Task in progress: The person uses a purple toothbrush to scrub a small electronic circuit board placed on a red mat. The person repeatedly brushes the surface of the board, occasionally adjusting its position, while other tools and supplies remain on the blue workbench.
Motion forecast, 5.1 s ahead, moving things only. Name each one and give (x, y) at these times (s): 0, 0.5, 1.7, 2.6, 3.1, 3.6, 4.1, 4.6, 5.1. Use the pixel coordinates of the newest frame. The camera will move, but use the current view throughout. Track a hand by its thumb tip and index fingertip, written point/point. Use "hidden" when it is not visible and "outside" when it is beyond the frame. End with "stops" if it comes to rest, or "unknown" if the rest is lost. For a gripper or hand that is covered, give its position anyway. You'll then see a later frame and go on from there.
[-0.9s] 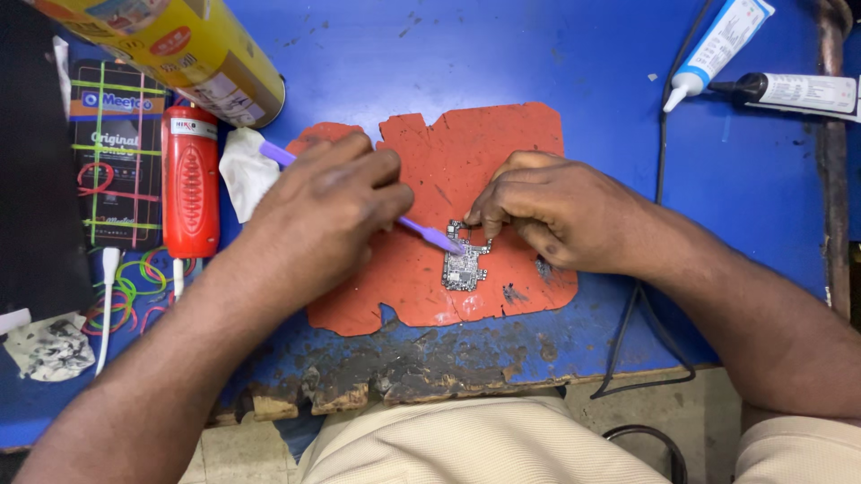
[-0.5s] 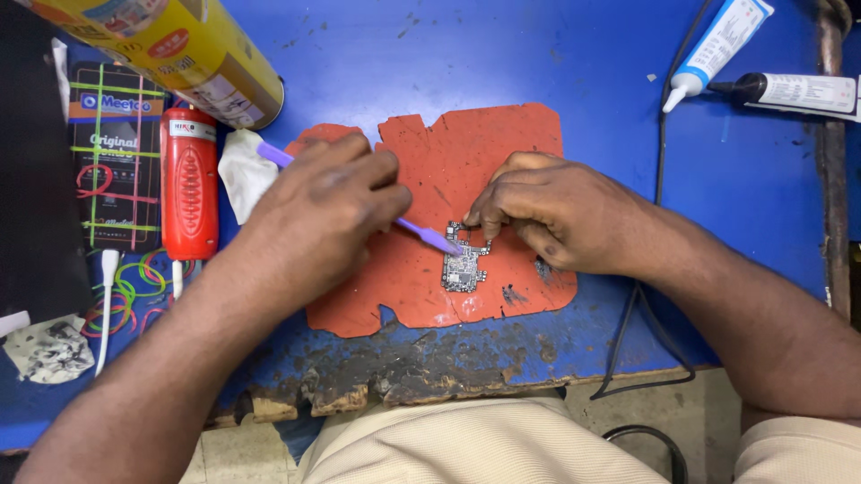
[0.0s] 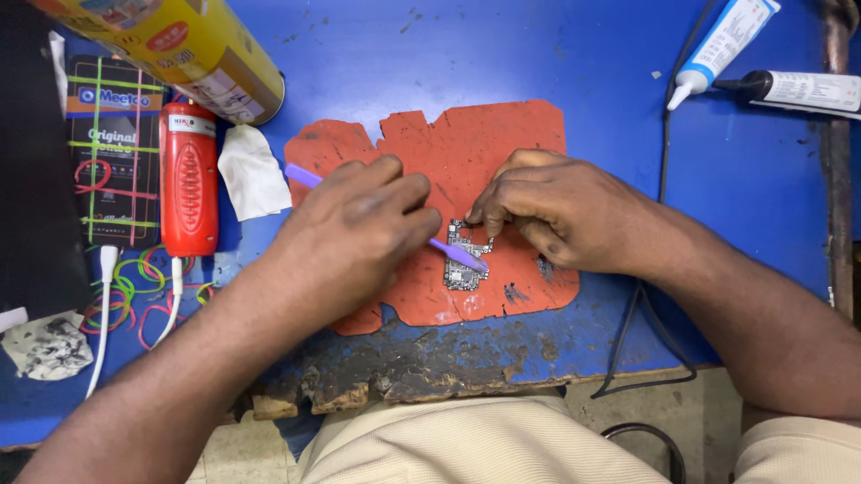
purple toothbrush: (386, 219) (376, 218) (376, 220) (403, 250) (379, 216) (395, 231) (376, 212) stops
left hand: (403, 241)/(404, 232) (397, 240)/(405, 233) (400, 243)/(403, 238) (414, 271)/(423, 266) (396, 239)/(409, 233) (408, 250)/(412, 242) (401, 233)/(408, 226) (408, 237)/(415, 234) (408, 229)/(415, 225)

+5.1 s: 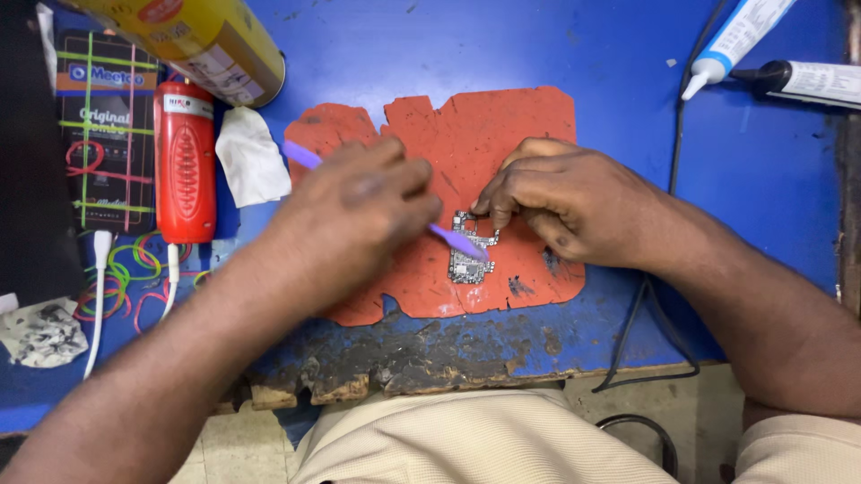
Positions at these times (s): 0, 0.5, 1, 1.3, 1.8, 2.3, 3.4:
purple toothbrush: (385, 202) (381, 196) (393, 213) (380, 198) (386, 207) (386, 202) (402, 218)
left hand: (414, 217)/(421, 214) (398, 220)/(405, 217) (419, 231)/(423, 226) (403, 218)/(407, 214) (407, 229)/(410, 225) (408, 220)/(414, 214) (415, 241)/(425, 231)

